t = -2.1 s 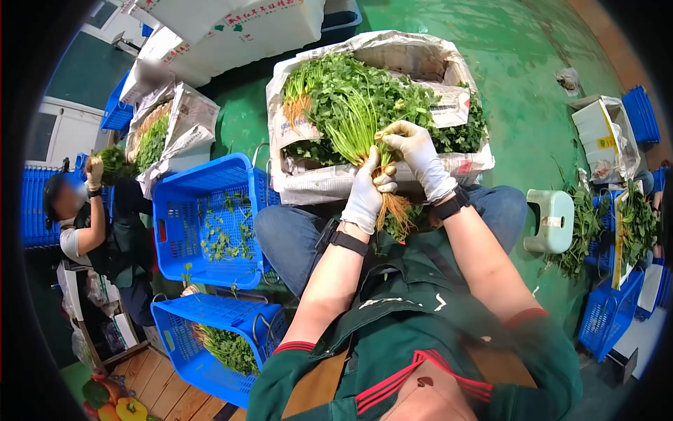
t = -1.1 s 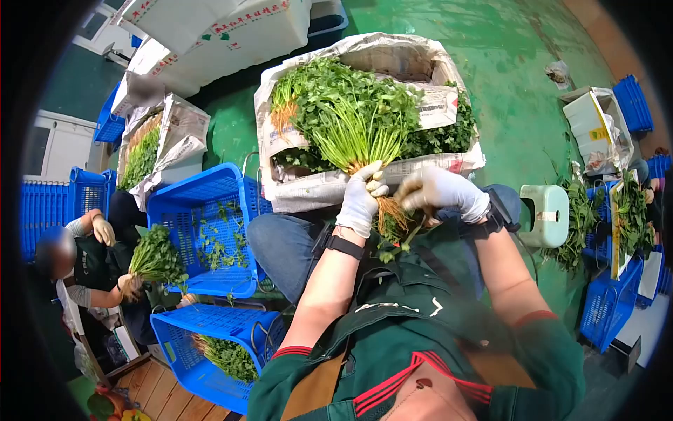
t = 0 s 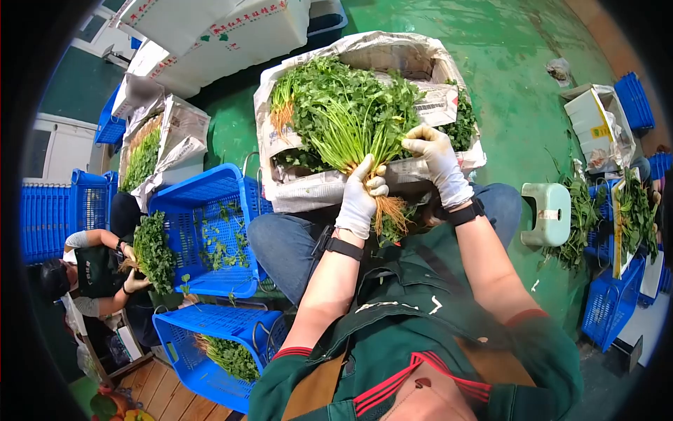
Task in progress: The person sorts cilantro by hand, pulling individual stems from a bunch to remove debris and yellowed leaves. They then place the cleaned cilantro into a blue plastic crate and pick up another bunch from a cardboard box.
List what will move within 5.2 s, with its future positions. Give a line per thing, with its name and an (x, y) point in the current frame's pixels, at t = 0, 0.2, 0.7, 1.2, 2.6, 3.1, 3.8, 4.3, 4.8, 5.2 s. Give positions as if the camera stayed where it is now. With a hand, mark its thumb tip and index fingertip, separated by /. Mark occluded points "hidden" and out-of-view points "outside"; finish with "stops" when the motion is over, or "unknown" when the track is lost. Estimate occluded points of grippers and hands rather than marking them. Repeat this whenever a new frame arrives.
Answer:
cilantro bunch with roots: (357, 135) (356, 135) (359, 135) (354, 131) (348, 137) (349, 135) (335, 136) stops
left hand: (366, 157)/(375, 160) (371, 159)/(375, 161) (370, 160)/(372, 164) (346, 160)/(363, 166) (360, 164)/(375, 166) (372, 164)/(377, 166) (346, 160)/(368, 160) (339, 157)/(364, 157) (350, 157)/(359, 158) (337, 155)/(359, 159)
right hand: (405, 141)/(407, 140) (397, 145)/(398, 142) (406, 174)/(410, 176) (371, 165)/(368, 147) (405, 132)/(404, 131) (421, 136)/(418, 137) (351, 137)/(355, 135) (360, 136)/(361, 140) (354, 156)/(358, 148) (362, 170)/(367, 163)

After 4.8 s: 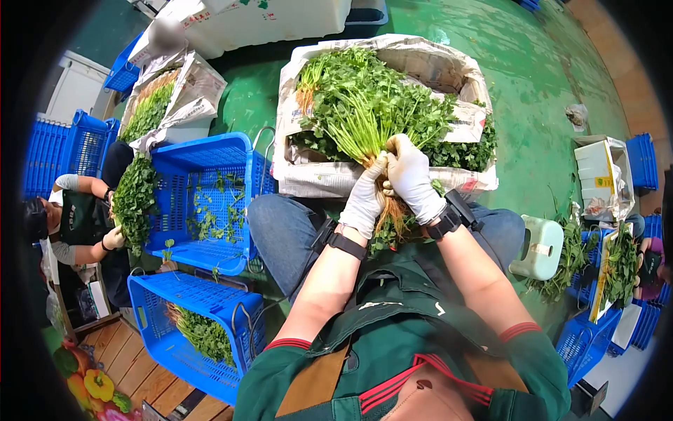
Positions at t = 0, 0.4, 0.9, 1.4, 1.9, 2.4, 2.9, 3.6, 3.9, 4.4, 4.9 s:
cilantro bunch with roots: (370, 126) (372, 126) (367, 124) (354, 136) (354, 133) (368, 133) (362, 131) stops
left hand: (380, 154)/(388, 157) (366, 149)/(387, 157) (369, 159)/(380, 157) (368, 155)/(387, 164) (388, 162)/(393, 163) (387, 155)/(391, 160) (387, 163)/(394, 169) (396, 175)/(397, 182) (393, 168)/(396, 174) (378, 164)/(394, 177) (390, 164)/(397, 170)
right hand: (384, 153)/(390, 146) (393, 169)/(398, 163) (350, 177)/(358, 151) (384, 139)/(403, 111) (397, 143)/(393, 143) (402, 189)/(393, 200) (406, 152)/(401, 147) (384, 155)/(385, 137) (381, 147)/(376, 138) (389, 146)/(391, 147) (372, 143)/(379, 143)

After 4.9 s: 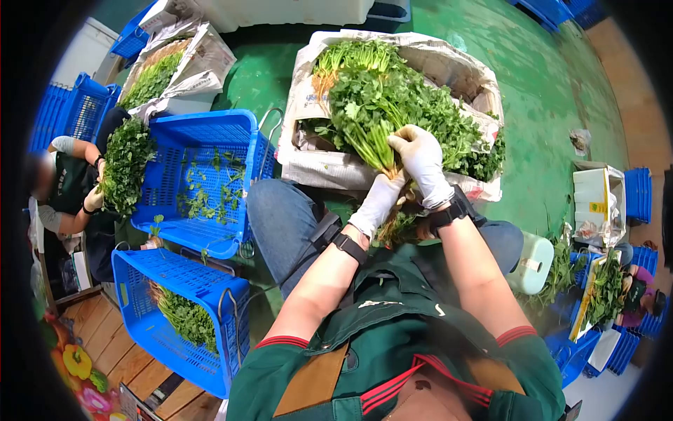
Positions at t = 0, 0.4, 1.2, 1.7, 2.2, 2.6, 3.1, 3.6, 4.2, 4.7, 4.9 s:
cilantro bunch with roots: (381, 128) (383, 128) (375, 121) (386, 124) (395, 130) (396, 130) (398, 131) (394, 129) stops
small loose cilantro sprig: hidden hidden hidden hidden (349, 215) (371, 278) stops
left hand: (406, 162)/(411, 170) (396, 157)/(410, 174) (399, 160)/(408, 173) (405, 162)/(410, 176) (402, 156)/(409, 161) (414, 164)/(411, 175) (419, 171)/(416, 174) (411, 163)/(412, 168) (411, 162)/(412, 167) (407, 157)/(412, 165) (404, 154)/(413, 164)
right hand: (391, 140)/(397, 140) (397, 139)/(401, 143) (383, 132)/(389, 130) (396, 136)/(400, 135) (382, 214)/(380, 208) (442, 103)/(441, 104) (440, 127)/(443, 128) (423, 142)/(431, 135) (412, 130)/(420, 137) (419, 137)/(422, 138) (428, 146)/(430, 149)

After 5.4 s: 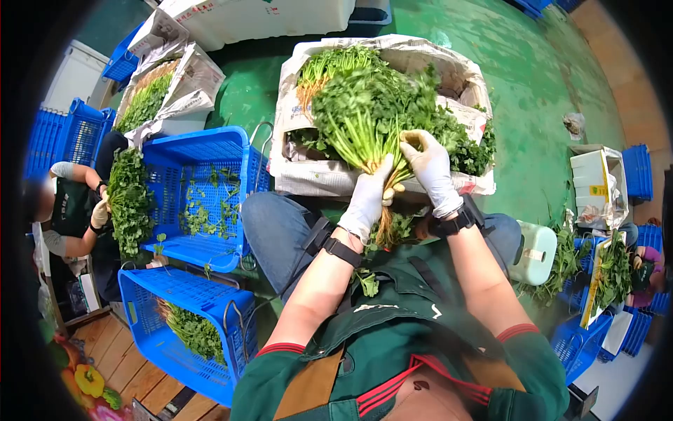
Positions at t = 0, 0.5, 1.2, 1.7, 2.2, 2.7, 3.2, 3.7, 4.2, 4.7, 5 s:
cilantro bunch with roots: (374, 128) (375, 129) (377, 132) (380, 134) (387, 133) (387, 131) (389, 127) (392, 134) (402, 136) (381, 133) (373, 129)
left hand: (390, 161)/(396, 168) (397, 166)/(399, 169) (399, 168)/(399, 172) (394, 164)/(399, 172) (401, 166)/(402, 172) (403, 163)/(404, 172) (406, 163)/(406, 170) (412, 172)/(408, 175) (395, 173)/(401, 179) (407, 177)/(403, 181) (389, 157)/(400, 175)
right hand: (402, 146)/(405, 136) (396, 135)/(398, 131) (420, 185)/(411, 179) (413, 152)/(411, 144) (415, 128)/(423, 128) (409, 137)/(412, 139) (400, 135)/(414, 131) (409, 146)/(411, 150) (397, 171)/(397, 170) (382, 136)/(373, 112) (382, 146)/(379, 140)

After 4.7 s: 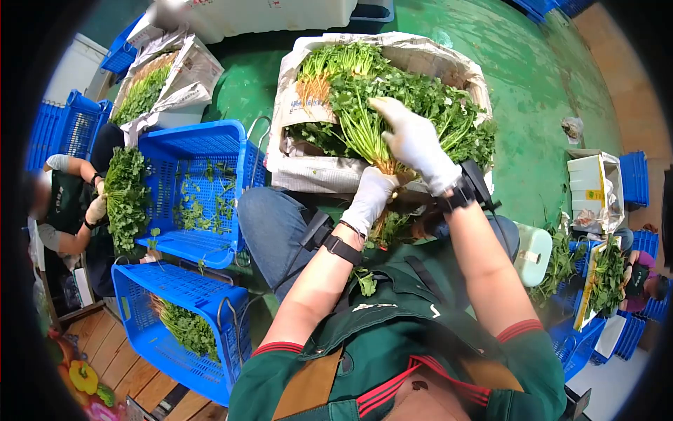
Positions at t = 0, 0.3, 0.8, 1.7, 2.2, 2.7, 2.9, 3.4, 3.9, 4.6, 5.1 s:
cilantro bunch with roots: (383, 131) (374, 126) (386, 123) (398, 128) (386, 129) (394, 128) (395, 117) (398, 127) (453, 91) (414, 124) (412, 131)
left hand: (407, 175)/(403, 180) (390, 155)/(400, 173) (390, 155)/(405, 164) (396, 158)/(402, 167) (398, 159)/(390, 167) (396, 156)/(396, 165) (398, 171)/(401, 154) (399, 171)/(408, 168) (433, 144)/(417, 122) (406, 173)/(364, 150) (407, 167)/(410, 172)
right hand: (384, 133)/(376, 109) (384, 143)/(380, 138) (376, 156)/(392, 141) (395, 168)/(400, 160) (383, 111)/(385, 110) (397, 190)/(397, 192) (370, 157)/(372, 142) (388, 186)/(385, 184) (492, 134)/(435, 145) (411, 155)/(394, 159) (422, 151)/(412, 162)

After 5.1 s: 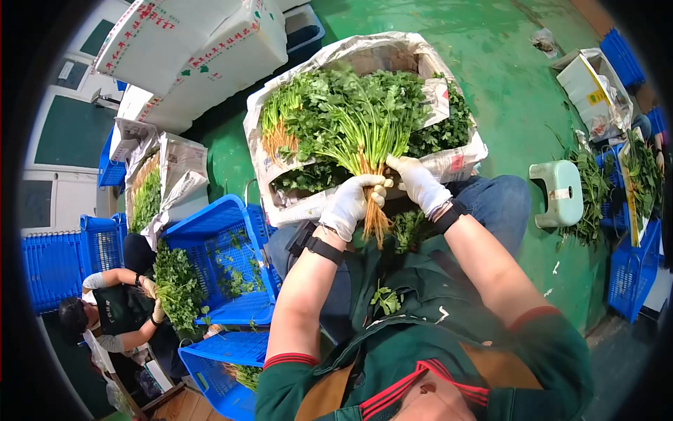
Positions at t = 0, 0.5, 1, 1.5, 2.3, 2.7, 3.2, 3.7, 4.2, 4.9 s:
cilantro bunch with roots: (368, 139) (359, 137) (357, 136) (357, 134) (352, 135) (350, 140) (345, 141) stops
left hand: (380, 175)/(385, 178) (370, 165)/(383, 172) (363, 162)/(382, 169) (360, 162)/(382, 170) (347, 162)/(368, 166) (356, 168)/(364, 174) (357, 170)/(365, 175) (364, 174)/(367, 176) (365, 174)/(370, 176) (362, 170)/(365, 174)
right hand: (387, 153)/(385, 167) (375, 135)/(380, 136) (374, 137)/(377, 139) (378, 135)/(381, 137) (384, 170)/(394, 178) (378, 162)/(376, 149) (371, 159)/(376, 152) (367, 159)/(368, 152) (367, 160)/(382, 167) (377, 218)/(392, 211)

